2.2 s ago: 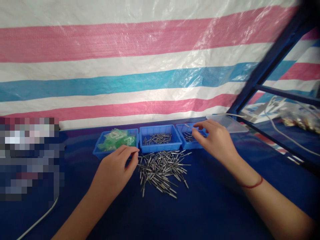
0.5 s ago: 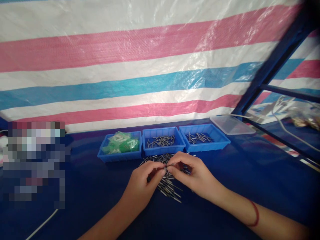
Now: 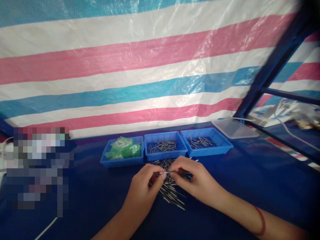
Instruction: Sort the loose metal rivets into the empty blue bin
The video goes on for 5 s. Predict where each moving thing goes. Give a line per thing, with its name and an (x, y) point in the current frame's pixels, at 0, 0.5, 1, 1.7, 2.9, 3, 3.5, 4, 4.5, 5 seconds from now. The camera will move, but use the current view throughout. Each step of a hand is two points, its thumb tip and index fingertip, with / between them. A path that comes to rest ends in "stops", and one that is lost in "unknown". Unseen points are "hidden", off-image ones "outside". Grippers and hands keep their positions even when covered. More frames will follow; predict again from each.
metal rivet: (167, 173) (196, 134) hidden hidden hidden hidden hidden hidden hidden hidden
metal rivet: hidden hidden hidden (168, 175) (196, 134) (198, 139) hidden hidden hidden hidden
left hand: (163, 176)/(165, 176) (149, 170)/(153, 167) (143, 170)/(144, 174) (164, 179)/(170, 181) (149, 173)/(147, 167) (148, 175)/(145, 167) (143, 175)/(144, 179) (164, 180)/(168, 180) (168, 182)/(172, 183) (168, 184)/(170, 184)
right hand: (172, 174)/(170, 176) (199, 137)/(199, 136) (179, 162)/(176, 161) (172, 175)/(169, 174) (200, 138)/(201, 141) (201, 138)/(202, 139) (179, 165)/(178, 167) (171, 178)/(167, 177) (172, 178)/(171, 180) (174, 178)/(170, 180)

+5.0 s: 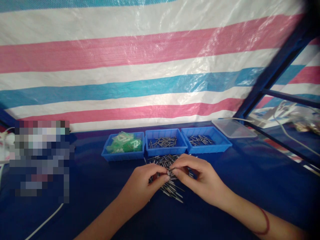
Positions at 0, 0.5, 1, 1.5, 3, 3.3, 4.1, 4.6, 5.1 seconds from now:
metal rivet: hidden hidden hidden (163, 169) (171, 167) (183, 154) hidden hidden hidden
left hand: (169, 176)/(170, 177) (163, 171)/(163, 170) (149, 173)/(151, 171) (160, 171)/(161, 173) (165, 169)/(167, 167) (167, 174)/(168, 169) (159, 179)/(158, 173) (161, 170)/(163, 172) (165, 169)/(167, 166)
right hand: (175, 171)/(171, 173) (176, 168)/(173, 170) (196, 138)/(196, 134) (172, 172)/(167, 171) (173, 170)/(174, 172) (185, 156)/(184, 158) (185, 149)/(181, 151) (176, 167)/(171, 167) (170, 172)/(167, 175)

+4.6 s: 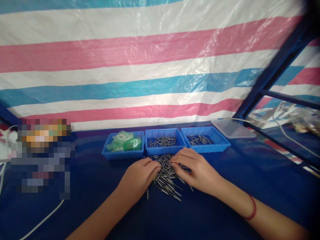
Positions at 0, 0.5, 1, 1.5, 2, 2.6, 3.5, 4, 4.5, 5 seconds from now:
metal rivet: hidden hidden hidden hidden hidden (165, 168) (167, 167) (175, 154) hidden hidden
left hand: (159, 169)/(162, 170) (164, 167)/(166, 164) (163, 167)/(165, 168) (162, 168)/(165, 166) (156, 171)/(156, 168) (163, 168)/(165, 170) (164, 168)/(169, 168) (163, 168)/(166, 161) (134, 187)/(131, 184) (163, 166)/(165, 171)
right hand: (174, 165)/(169, 166) (169, 170)/(166, 173) (169, 172)/(167, 175) (172, 167)/(173, 169) (198, 132)/(198, 129) (170, 176)/(166, 173) (169, 173)/(165, 172) (183, 154)/(181, 155) (188, 144)/(186, 139) (174, 167)/(169, 165)

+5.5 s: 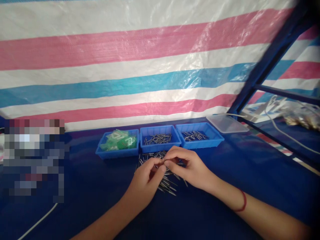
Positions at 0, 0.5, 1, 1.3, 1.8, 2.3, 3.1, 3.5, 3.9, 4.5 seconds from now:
metal rivet: (163, 163) (164, 163) (162, 160) (187, 126) hidden hidden hidden hidden hidden hidden
metal rivet: hidden hidden hidden hidden hidden (159, 167) (159, 164) (186, 126) hidden hidden
left hand: (166, 169)/(167, 168) (163, 169)/(163, 169) (159, 165)/(159, 162) (142, 157)/(144, 157) (136, 170)/(135, 176) (161, 170)/(162, 176) (155, 168)/(156, 169) (150, 165)/(150, 164) (145, 175)/(139, 176) (147, 165)/(148, 171)
right hand: (166, 162)/(164, 165) (168, 163)/(164, 164) (169, 160)/(165, 163) (191, 132)/(189, 132) (173, 152)/(171, 153) (162, 167)/(158, 167) (163, 165)/(161, 167) (191, 133)/(190, 136) (184, 138)/(184, 138) (166, 163)/(164, 163)

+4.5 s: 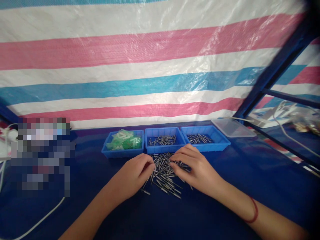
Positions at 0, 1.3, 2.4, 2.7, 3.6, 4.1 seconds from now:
metal rivet: (154, 163) (171, 150) hidden hidden hidden hidden
metal rivet: hidden hidden (164, 164) (166, 167) (172, 162) hidden
left hand: (154, 165)/(154, 172) (161, 166)/(160, 164) (162, 167)/(163, 166) (165, 166)/(164, 166) (163, 166)/(165, 166) (153, 176)/(152, 176)
right hand: (173, 164)/(170, 164) (180, 154)/(180, 159) (167, 171)/(164, 173) (168, 171)/(166, 174) (175, 164)/(173, 166) unknown

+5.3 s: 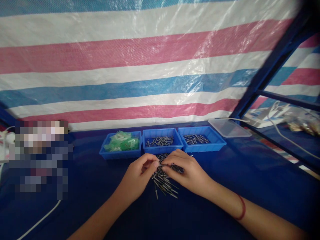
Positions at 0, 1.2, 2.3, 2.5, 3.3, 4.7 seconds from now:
metal rivet: hidden hidden (147, 163) (161, 168) (164, 169) hidden
left hand: (158, 163)/(160, 165) (161, 167)/(162, 167) (144, 164)/(145, 168) (159, 169)/(161, 173) (164, 173)/(165, 176) (152, 174)/(151, 178)
right hand: (164, 170)/(162, 169) (168, 163)/(165, 164) (171, 162)/(167, 160) (166, 170)/(162, 168) (169, 168)/(165, 169) (177, 152)/(176, 155)

